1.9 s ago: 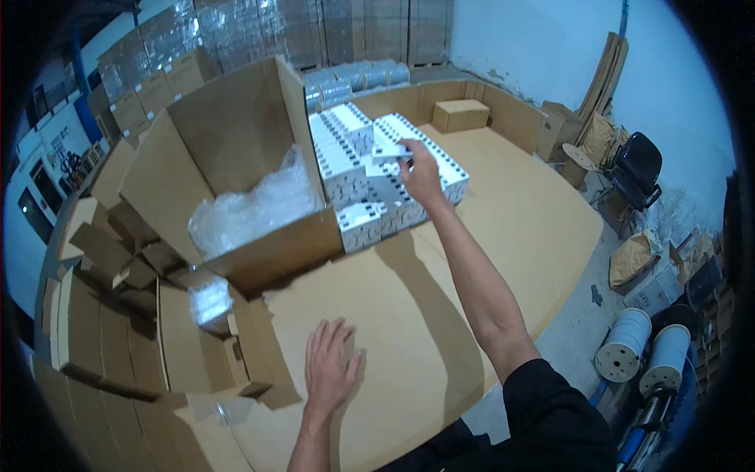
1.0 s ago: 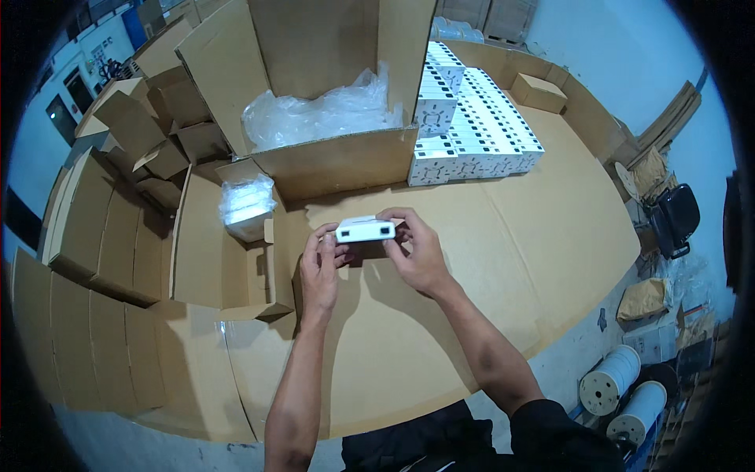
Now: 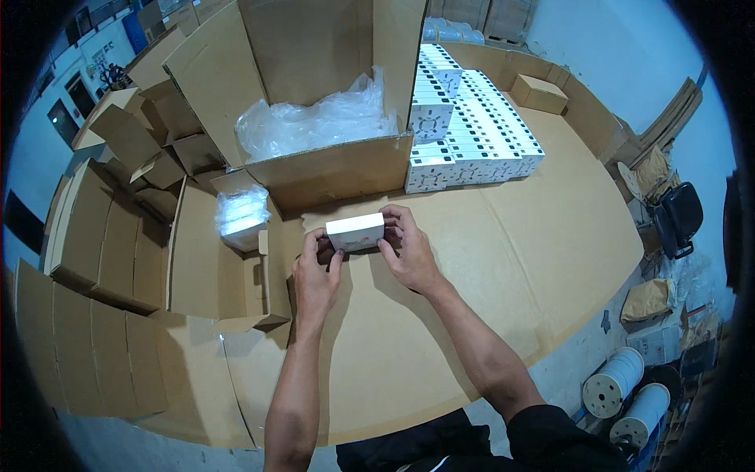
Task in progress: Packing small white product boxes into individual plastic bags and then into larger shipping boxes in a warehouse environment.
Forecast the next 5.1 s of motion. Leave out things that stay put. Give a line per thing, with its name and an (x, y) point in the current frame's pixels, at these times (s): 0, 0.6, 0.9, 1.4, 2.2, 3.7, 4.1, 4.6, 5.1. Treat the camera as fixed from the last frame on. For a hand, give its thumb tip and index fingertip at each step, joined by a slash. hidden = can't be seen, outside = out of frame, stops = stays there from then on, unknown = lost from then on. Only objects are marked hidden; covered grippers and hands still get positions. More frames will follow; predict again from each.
clear plastic bag: hidden hidden hidden hidden (296, 107) (354, 279) (354, 283) (357, 284) (366, 294)
left hand: (339, 252)/(328, 232) (334, 238)/(314, 216) (310, 107)/(302, 93) (264, 140)/(264, 136) (281, 122)/(270, 97) (330, 267)/(339, 266) (314, 268)/(322, 270) (311, 269)/(320, 269) (317, 268)/(328, 270)
right hand: (382, 240)/(385, 212) (401, 240)/(395, 211) (402, 240)/(396, 212) (400, 242)/(392, 216) (404, 231)/(403, 207) (372, 255)/(374, 255) (365, 259)/(366, 261) (391, 241)/(378, 236) (397, 235)/(384, 256)

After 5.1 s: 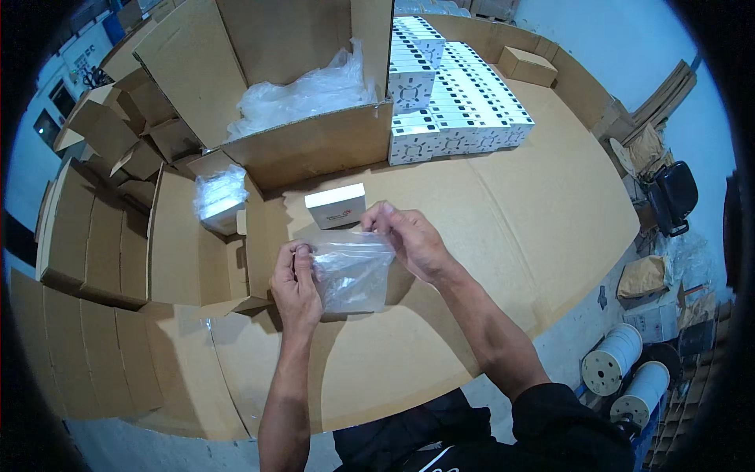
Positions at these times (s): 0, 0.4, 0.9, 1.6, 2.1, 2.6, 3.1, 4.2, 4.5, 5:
clear plastic bag: (350, 271) (331, 259) (333, 259) (329, 265) (339, 255) (335, 267) (339, 250) (341, 257) (329, 255) (344, 250)
left hand: (299, 247)/(311, 249) (281, 249)/(294, 250) (281, 248)/(285, 243) (280, 245)/(297, 249) (301, 250)/(310, 256) (294, 246)/(305, 252) (343, 260)/(319, 242) (346, 257)/(325, 247) (348, 267)/(318, 249) (352, 272)/(330, 250)
right hand: (380, 208)/(367, 231) (354, 232)/(356, 235) (355, 233)/(351, 234) (363, 230)/(360, 239) (374, 218)/(371, 231) (366, 224)/(365, 238) (389, 205)/(392, 187) (354, 245)/(352, 232) (338, 233)/(332, 230) (388, 172)/(371, 166)

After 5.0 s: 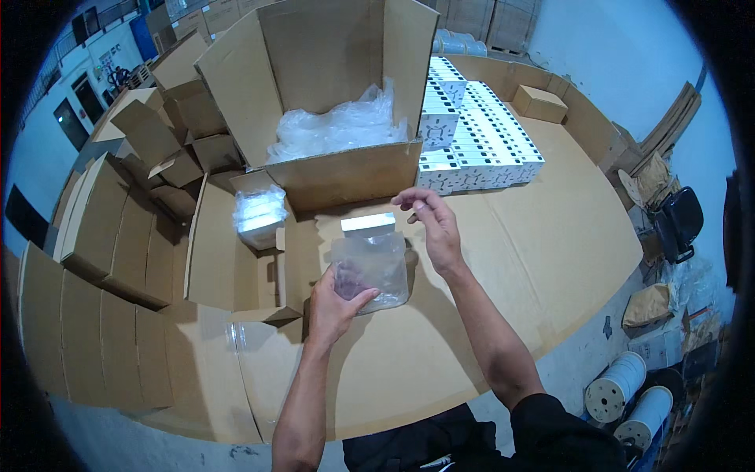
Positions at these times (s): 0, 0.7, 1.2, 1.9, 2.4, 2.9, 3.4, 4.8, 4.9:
small white product box: (368, 227) (362, 229) (387, 189) (375, 213) (372, 236) (367, 256) (355, 236) (364, 252) (365, 252)
clear plastic bag: (370, 271) (366, 271) (363, 270) (360, 265) (364, 269) (368, 272) (357, 251) stops
left hand: (377, 291)/(357, 271) (374, 293)/(353, 273) (374, 293)/(353, 272) (373, 292)/(349, 264) (375, 289)/(351, 266) (375, 285)/(356, 267) (350, 246)/(344, 245) (356, 255)/(354, 244) (353, 254)/(353, 247)
right hand: (416, 203)/(401, 197) (391, 240)/(374, 220) (410, 207)/(421, 197) (402, 217)/(413, 207) (394, 226)/(402, 216) (385, 236)/(389, 229) (377, 234)/(372, 233) (377, 251)/(370, 241) (379, 249)/(373, 242)

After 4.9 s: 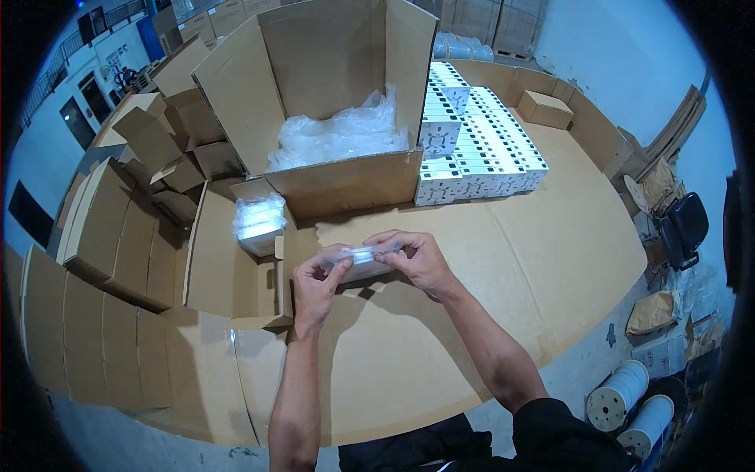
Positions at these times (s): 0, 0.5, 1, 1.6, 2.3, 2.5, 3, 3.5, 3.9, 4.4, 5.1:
small white product box: (362, 262) (363, 262) (363, 262) (366, 261) (361, 260) (361, 240) (269, 207) (264, 227) (266, 237) (261, 238) (260, 241)
clear plastic bag: (361, 260) (361, 255) (361, 255) (362, 258) (360, 260) (358, 240) (268, 207) (263, 225) (265, 233) (260, 233) (258, 237)
left hand: (351, 263)/(351, 256) (333, 253)/(322, 261) (332, 252)/(323, 259) (334, 251)/(323, 243) (361, 262)/(354, 247) (361, 287)/(337, 258) (357, 389)/(344, 363) (355, 384)/(346, 362) (353, 380)/(344, 359) (364, 351)/(357, 329) (367, 299)/(366, 278)
right hand: (377, 258)/(372, 251) (379, 243)/(390, 243) (383, 272)/(373, 263) (379, 259)/(371, 245) (382, 258)/(370, 244) (386, 235)/(379, 223) (295, 210)/(290, 196) (284, 224)/(274, 208) (280, 235)/(274, 227) (272, 243)/(271, 220) (465, 108)/(463, 88)

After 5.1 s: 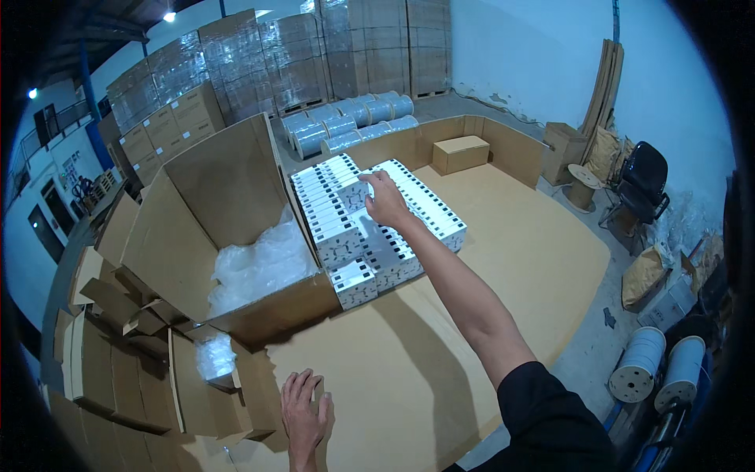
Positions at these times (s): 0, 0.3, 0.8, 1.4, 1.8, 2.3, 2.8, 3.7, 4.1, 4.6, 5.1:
small white product box: (354, 195) (353, 192) (365, 196) (354, 319) (304, 371) (302, 354) stops
left hand: (326, 399)/(319, 382) (324, 394)/(318, 378) (327, 394)/(321, 377) (311, 380)/(300, 366) (280, 371)/(288, 365) (297, 367)/(285, 354) (304, 374)/(287, 356) (237, 242)/(236, 235) (255, 264)/(245, 251) (248, 268)/(245, 256) (234, 258)/(234, 254)
right hand: (369, 197)/(362, 178) (365, 197)/(358, 176) (379, 196)/(371, 183) (373, 310)/(366, 293) (324, 370)/(314, 358) (332, 353)/(332, 340) (338, 360)/(333, 339) (358, 355)/(346, 334) (355, 355)/(347, 336) stops

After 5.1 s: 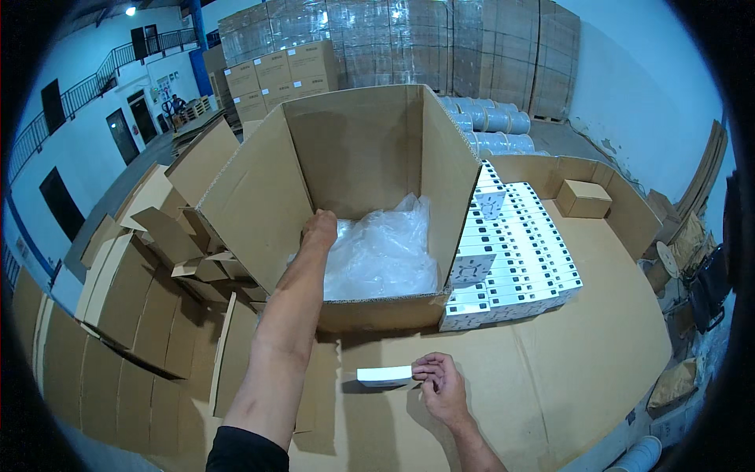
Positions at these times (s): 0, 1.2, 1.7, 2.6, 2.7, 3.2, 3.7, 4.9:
clear plastic bag: hidden (335, 162) (390, 400) (399, 412) (401, 410) (396, 417) (398, 407) (405, 430)
left hand: (327, 226)/(327, 221) (316, 122)/(312, 125) (365, 374)/(374, 366) (366, 389)/(369, 388) (363, 389)/(367, 390) (366, 391)/(369, 391) (391, 407)/(374, 390) (385, 426)/(380, 403)
right hand: (426, 381)/(425, 360) (423, 369)/(423, 354) (436, 372)/(431, 367) (414, 396)/(421, 392) (418, 395)/(426, 389) (396, 405)/(392, 399) (408, 396)/(410, 398) (412, 395)/(410, 392)

